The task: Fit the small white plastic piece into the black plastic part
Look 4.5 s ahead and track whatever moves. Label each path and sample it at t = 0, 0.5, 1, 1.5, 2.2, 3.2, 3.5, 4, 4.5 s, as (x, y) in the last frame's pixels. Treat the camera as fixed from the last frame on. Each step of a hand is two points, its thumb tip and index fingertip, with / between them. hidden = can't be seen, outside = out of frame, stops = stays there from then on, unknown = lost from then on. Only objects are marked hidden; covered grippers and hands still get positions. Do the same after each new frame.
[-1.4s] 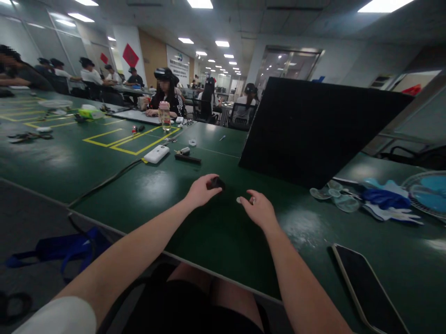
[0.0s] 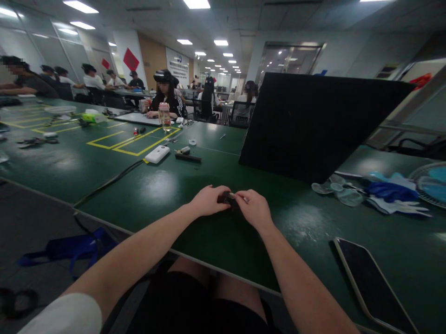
right hand: (235, 196)/(234, 199) (235, 196)/(233, 200) (235, 198)/(233, 197) (236, 199)/(231, 197) (251, 191)/(247, 188) (237, 197)/(238, 196) (240, 197)/(239, 197) (237, 201)/(237, 195) (239, 199)/(241, 198)

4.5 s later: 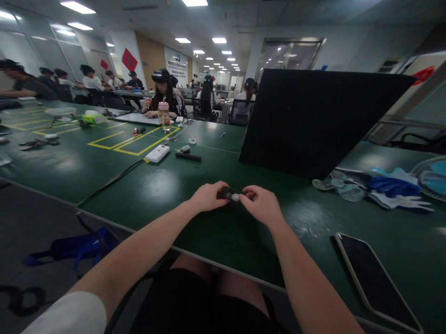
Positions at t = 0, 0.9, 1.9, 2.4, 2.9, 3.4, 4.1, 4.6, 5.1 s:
black plastic part: (225, 193) (226, 194) (151, 174) (193, 171) (215, 173) (228, 192) (228, 195) (228, 192) (227, 190)
small white plastic disc: (229, 196) (230, 197) hidden hidden hidden (239, 192) (235, 196) (230, 192) (227, 191)
white plastic nozzle piece: (236, 197) (236, 198) (159, 181) (190, 186) (239, 204) hidden hidden (247, 206) (246, 201)
left hand: (228, 202)/(229, 188) (227, 202)/(229, 189) (150, 179)/(156, 167) (198, 165)/(194, 166) (220, 175)/(216, 168) (230, 199)/(232, 186) (231, 202)/(233, 189) (229, 198)/(230, 186) (227, 194)/(228, 183)
right hand: (240, 196)/(242, 195) (237, 197)/(241, 201) (236, 199)/(239, 203) (229, 209)/(234, 200) (233, 206)/(234, 202) (239, 193)/(240, 195) (238, 198)/(238, 200) (240, 197)/(242, 194) (241, 204)/(245, 203)

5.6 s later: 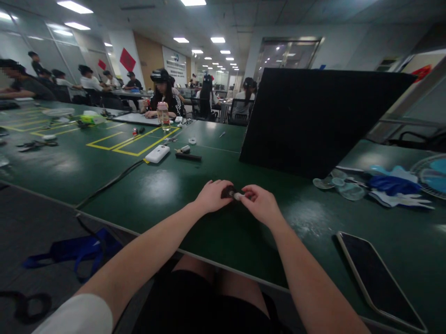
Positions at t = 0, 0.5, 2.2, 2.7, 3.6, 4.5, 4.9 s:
black plastic part: (229, 192) (228, 192) (179, 169) (233, 191) (222, 185) (227, 195) (226, 195)
small white plastic disc: (231, 194) (231, 194) hidden hidden (240, 192) (232, 198) (231, 198)
left hand: (231, 199)/(233, 187) (231, 199)/(232, 187) (180, 165)/(177, 164) (232, 178)/(229, 179) (222, 191)/(223, 178) (229, 202)/(231, 189) (229, 202)/(230, 189)
right hand: (240, 198)/(241, 191) (241, 196)/(243, 201) (233, 200)/(237, 198) (233, 203)/(233, 200) (240, 192)/(241, 193) (236, 194)/(238, 193) (233, 195)/(236, 195)

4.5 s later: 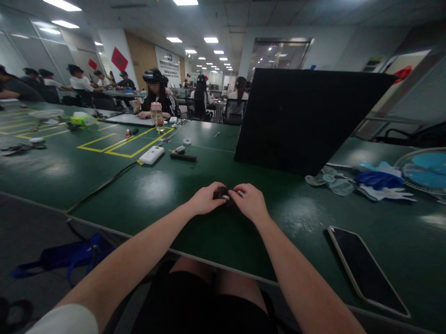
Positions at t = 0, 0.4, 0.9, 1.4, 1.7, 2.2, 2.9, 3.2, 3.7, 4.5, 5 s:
black plastic part: (222, 194) (221, 193) (222, 194) (221, 193) (220, 193) (221, 193) (190, 184) (152, 178) (144, 169) (232, 195) (216, 183)
small white plastic disc: (227, 197) (226, 196) (225, 195) (225, 194) (225, 194) (225, 194) (193, 186) hidden hidden hidden (234, 199)
white plastic nozzle piece: hidden hidden hidden (232, 195) (232, 195) (231, 195) (202, 189) (156, 183) (156, 188) hidden hidden
left hand: (224, 200)/(225, 187) (224, 201)/(225, 188) (223, 200)/(224, 187) (224, 201)/(224, 187) (224, 200)/(224, 187) (223, 200)/(224, 187) (192, 191)/(194, 179) (149, 184)/(160, 175) (144, 173)/(141, 161) (233, 185)/(227, 182) (218, 190)/(217, 176)
right hand: (231, 192)/(233, 192) (228, 193)/(231, 194) (238, 185)/(235, 188) (232, 190)/(231, 193) (232, 192)/(231, 194) (235, 194)/(233, 195) (234, 187)/(239, 196) (231, 190)/(235, 198) (230, 191)/(235, 199) (231, 203)/(234, 201) (234, 202)/(234, 195)

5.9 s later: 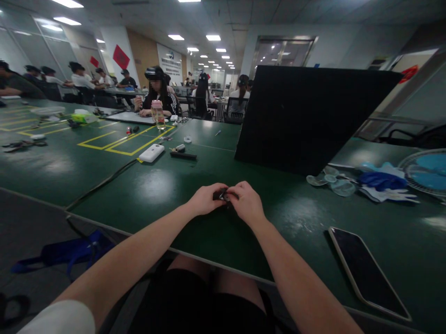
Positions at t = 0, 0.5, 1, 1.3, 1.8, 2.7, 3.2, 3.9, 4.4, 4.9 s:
black plastic part: (221, 196) (219, 191) (218, 189) (217, 189) (218, 191) (157, 178) (146, 179) (187, 170) (234, 190) (217, 178)
small white plastic disc: (224, 197) (220, 191) (218, 189) (219, 191) (222, 193) (180, 193) (157, 193) (177, 194) (231, 210) (231, 210)
white plastic nozzle piece: hidden hidden (235, 192) (229, 193) (227, 195) (166, 179) (163, 177) hidden hidden hidden
left hand: (224, 203)/(228, 188) (219, 197)/(219, 184) (217, 193)/(217, 181) (218, 195)/(219, 182) (221, 199)/(224, 186) (158, 185)/(160, 172) (143, 184)/(152, 172) (194, 172)/(189, 166) unknown
right hand: (229, 195)/(226, 193) (238, 200)/(238, 190) (240, 195)/(239, 195) (234, 193)/(233, 192) (228, 192)/(234, 202) (243, 182)/(242, 197) (241, 184)/(241, 198) (226, 198)/(231, 200) (234, 201)/(236, 197) (237, 200)/(235, 198)

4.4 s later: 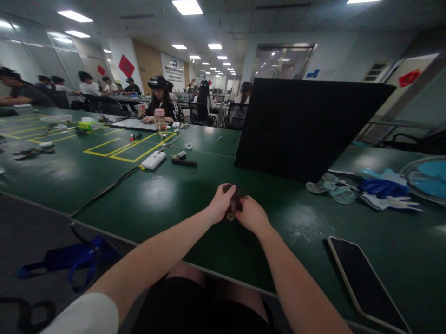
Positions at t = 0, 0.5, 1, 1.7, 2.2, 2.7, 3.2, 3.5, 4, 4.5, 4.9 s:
black plastic part: (233, 197) (216, 185) (220, 195) (223, 199) (222, 199) (222, 197) (221, 198) (220, 197) (219, 197) (155, 181) (144, 177)
small white plastic disc: (231, 216) (231, 216) (236, 200) (226, 200) (225, 200) (225, 199) (224, 199) (224, 200) (223, 198) hidden hidden
white plastic nozzle piece: hidden hidden hidden (249, 196) (243, 196) (237, 196) (231, 201) (230, 201) (230, 201) (162, 187) (161, 190)
right hand: (233, 208)/(234, 204) (235, 208)/(233, 205) (235, 201)/(236, 202) (242, 197)/(243, 187) (236, 193)/(238, 192) (234, 200)/(233, 192) (232, 204)/(230, 196) (233, 202)/(231, 198) (239, 190)/(239, 198) (234, 194)/(236, 203) (233, 197)/(236, 203)

